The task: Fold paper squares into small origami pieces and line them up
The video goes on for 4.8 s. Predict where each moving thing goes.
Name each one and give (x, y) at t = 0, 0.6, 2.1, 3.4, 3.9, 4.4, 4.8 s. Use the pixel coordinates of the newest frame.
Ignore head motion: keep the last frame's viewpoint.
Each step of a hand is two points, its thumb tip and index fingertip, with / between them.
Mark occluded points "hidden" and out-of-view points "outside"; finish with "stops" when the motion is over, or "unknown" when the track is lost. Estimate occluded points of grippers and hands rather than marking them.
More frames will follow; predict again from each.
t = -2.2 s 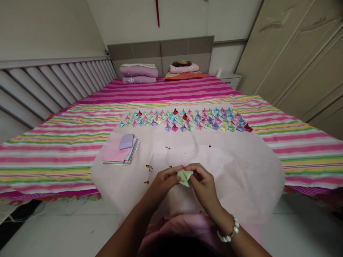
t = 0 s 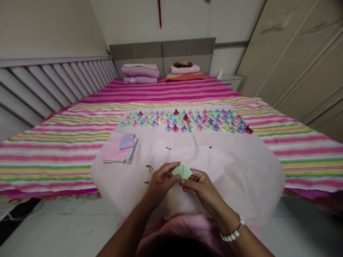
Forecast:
light green origami paper: (182, 171) (182, 173) (182, 166) (182, 172) (181, 178) (182, 178) (179, 176)
left hand: (180, 176)/(180, 163) (180, 174)/(186, 170) (183, 171)/(180, 175) (181, 175)/(182, 170) (180, 176)/(184, 173) (183, 177)/(184, 176) (182, 175)/(180, 175)
right hand: (180, 180)/(182, 180) (180, 177)/(181, 181) (186, 168)/(185, 178) (185, 174)/(185, 173) (185, 177)/(185, 174) (187, 175)/(184, 172) (182, 176)/(184, 179)

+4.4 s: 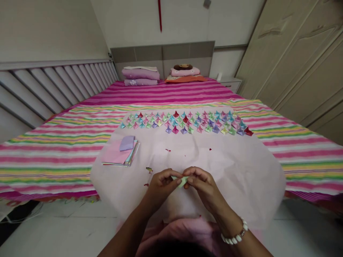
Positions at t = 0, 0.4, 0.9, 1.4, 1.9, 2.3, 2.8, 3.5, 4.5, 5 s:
left hand: (182, 180)/(184, 179) (182, 177)/(180, 178) (183, 179)/(182, 170) (180, 177)/(183, 175) (180, 177)/(181, 176) (181, 177)/(179, 175) (185, 179)/(182, 171) (183, 180)/(184, 174) (180, 169)/(180, 176) (182, 173)/(178, 168)
right hand: (187, 178)/(184, 174) (182, 178)/(184, 181) (185, 173)/(187, 178) (185, 173)/(185, 179) (185, 172)/(185, 177) (183, 177)/(183, 175) (183, 178)/(181, 176) (187, 174)/(184, 170) (177, 179)/(182, 189) (183, 176)/(185, 172)

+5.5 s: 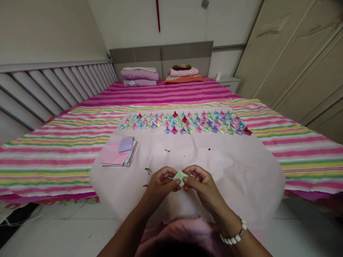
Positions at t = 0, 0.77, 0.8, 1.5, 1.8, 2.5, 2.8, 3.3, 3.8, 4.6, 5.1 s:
left hand: (183, 180)/(178, 177) (179, 176)/(180, 177) (180, 176)/(180, 178) (183, 179)/(175, 167) (182, 178)/(175, 165) (182, 172)/(181, 180) (182, 179)/(184, 184) (178, 174)/(178, 177) (180, 175)/(178, 177) (183, 180)/(180, 180) (184, 181)/(181, 173)
right hand: (183, 178)/(184, 174) (185, 179)/(185, 177) (185, 179)/(184, 177) (182, 178)/(184, 171) (182, 180)/(184, 166) (185, 175)/(187, 161) (185, 183)/(181, 171) (184, 180)/(186, 179) (184, 180)/(184, 177) (187, 178)/(184, 174) (184, 180)/(185, 179)

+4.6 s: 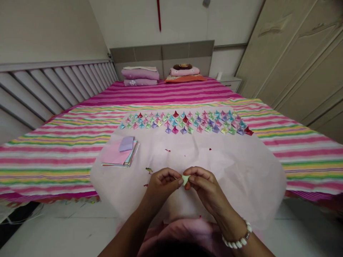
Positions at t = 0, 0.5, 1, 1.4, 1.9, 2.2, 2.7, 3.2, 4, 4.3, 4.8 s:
light green origami paper: (184, 179) (183, 177) (183, 179) (182, 176) (184, 173) (184, 172) (182, 172) (181, 170) (181, 162) (179, 155) (180, 154)
left hand: (184, 180)/(180, 180) (184, 181)/(181, 173) (181, 176)/(182, 180) (180, 171)/(178, 181) (179, 176)/(180, 176) (179, 175)/(184, 173) (179, 171)/(182, 172) (177, 169)/(182, 171) (179, 163)/(181, 163) (177, 158)/(177, 156) (177, 158)/(178, 154)
right hand: (188, 178)/(185, 174) (185, 180)/(186, 179) (187, 173)/(187, 179) (185, 171)/(184, 171) (188, 168)/(188, 172) (187, 168)/(187, 173) (182, 171)/(181, 171) (183, 169)/(183, 171) (184, 162)/(183, 164) (184, 157)/(182, 159) (183, 157)/(182, 156)

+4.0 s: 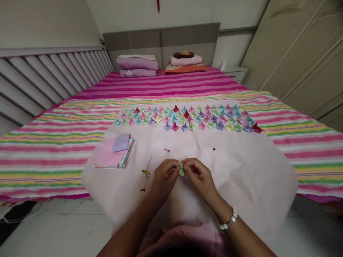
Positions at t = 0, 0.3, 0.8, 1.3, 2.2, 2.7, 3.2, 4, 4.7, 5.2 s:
light green origami paper: (182, 169) (180, 161) (180, 159) (181, 159) (180, 159) (176, 153) (158, 127) stops
lavender paper sheet: (122, 143) (122, 143) (122, 143) (122, 143) (122, 143) (122, 143) (122, 143) (122, 143) (121, 141) (126, 137)
left hand: (179, 167)/(181, 167) (177, 160)/(177, 158) (177, 159)/(178, 155) (177, 159)/(180, 158) (173, 160)/(179, 158) (171, 158)/(174, 158) (156, 129)/(158, 131) (161, 127)/(159, 125) (124, 146)/(114, 140) (123, 141)/(123, 136)
right hand: (185, 166)/(184, 168) (185, 160)/(183, 162) (184, 158)/(182, 158) (186, 160)/(184, 161) (188, 162)/(185, 160) (184, 160)/(185, 153) (184, 159)/(185, 153) (184, 159)/(185, 153) (182, 161)/(184, 155) (180, 162)/(178, 159)

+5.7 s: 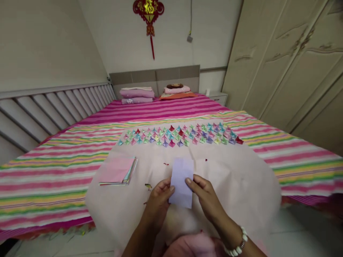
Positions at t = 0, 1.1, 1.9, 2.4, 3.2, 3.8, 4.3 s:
lavender paper sheet: (182, 182) (188, 210) (188, 206) (185, 199) (197, 210) (202, 217) (204, 222)
left hand: (176, 186)/(176, 180) (185, 202)/(193, 204) (185, 202)/(189, 200) (188, 204)/(193, 202) (190, 207)/(179, 203) (194, 209)/(192, 204) (196, 208)/(192, 217)
right hand: (186, 179)/(184, 185) (204, 210)/(200, 201) (203, 218)/(195, 210) (203, 211)/(203, 214) (199, 213)/(202, 214) (201, 205)/(200, 199) (201, 200)/(207, 204)

